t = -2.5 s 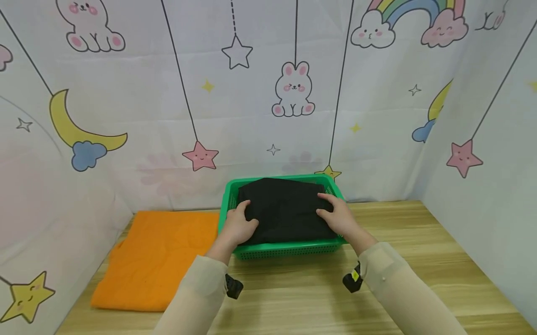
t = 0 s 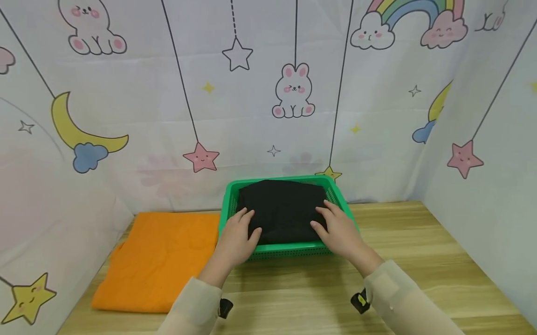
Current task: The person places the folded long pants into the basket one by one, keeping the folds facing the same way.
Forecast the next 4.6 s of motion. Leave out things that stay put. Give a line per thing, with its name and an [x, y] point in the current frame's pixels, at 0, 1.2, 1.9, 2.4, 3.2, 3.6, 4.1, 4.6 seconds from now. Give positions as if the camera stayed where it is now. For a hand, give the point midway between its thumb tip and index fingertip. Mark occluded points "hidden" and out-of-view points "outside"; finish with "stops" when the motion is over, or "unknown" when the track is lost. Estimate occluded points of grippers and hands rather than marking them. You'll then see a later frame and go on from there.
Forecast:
left hand: [253, 218] [248, 226] [245, 227] [244, 228] [238, 230] [235, 230] [232, 231] [224, 235]

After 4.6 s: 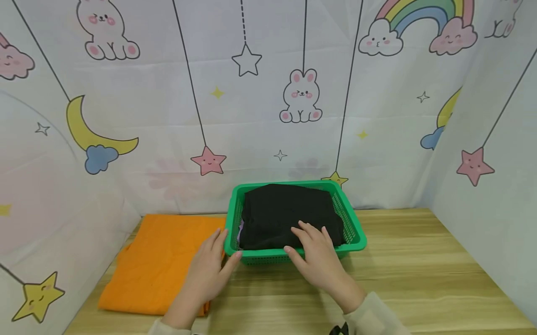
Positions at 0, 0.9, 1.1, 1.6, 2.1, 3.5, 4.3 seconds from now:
left hand: [230, 238] [220, 242] [219, 243] [212, 242] [208, 241] unknown

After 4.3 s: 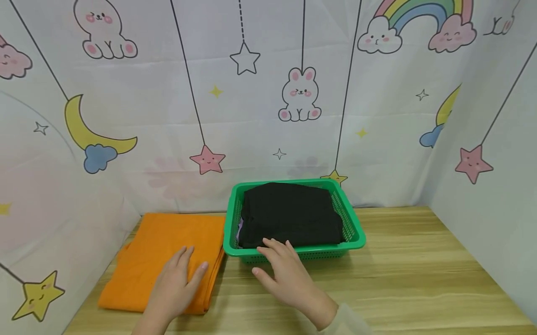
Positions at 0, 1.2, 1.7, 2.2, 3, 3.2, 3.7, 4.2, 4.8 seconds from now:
left hand: [197, 250] [193, 252] [190, 253] [189, 254] [185, 256] [185, 256] [179, 258] [172, 260] [166, 261]
right hand: [251, 257] [238, 267] [232, 273] [227, 278] [221, 286] [219, 287] [215, 288] stops

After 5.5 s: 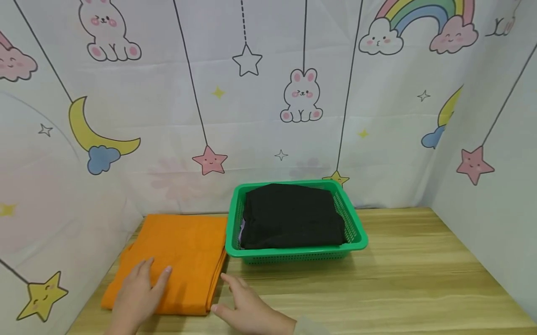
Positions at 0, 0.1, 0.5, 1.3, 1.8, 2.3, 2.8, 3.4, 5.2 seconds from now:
left hand: [160, 262] [158, 262] [155, 263] [145, 267] [144, 269] [141, 270] [137, 272] [127, 275] unknown
right hand: [214, 286] [213, 286] [211, 287] [208, 287] [209, 286] [209, 287] [206, 289] [206, 286] [204, 275]

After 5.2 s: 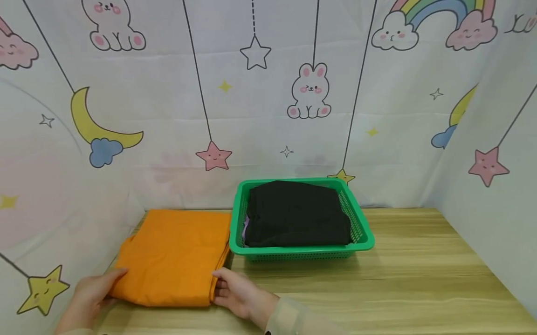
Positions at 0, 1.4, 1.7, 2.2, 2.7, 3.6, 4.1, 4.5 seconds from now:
right hand: [207, 273] [198, 269] [199, 268] [202, 264] [202, 264] [205, 260] [202, 258] [198, 258]

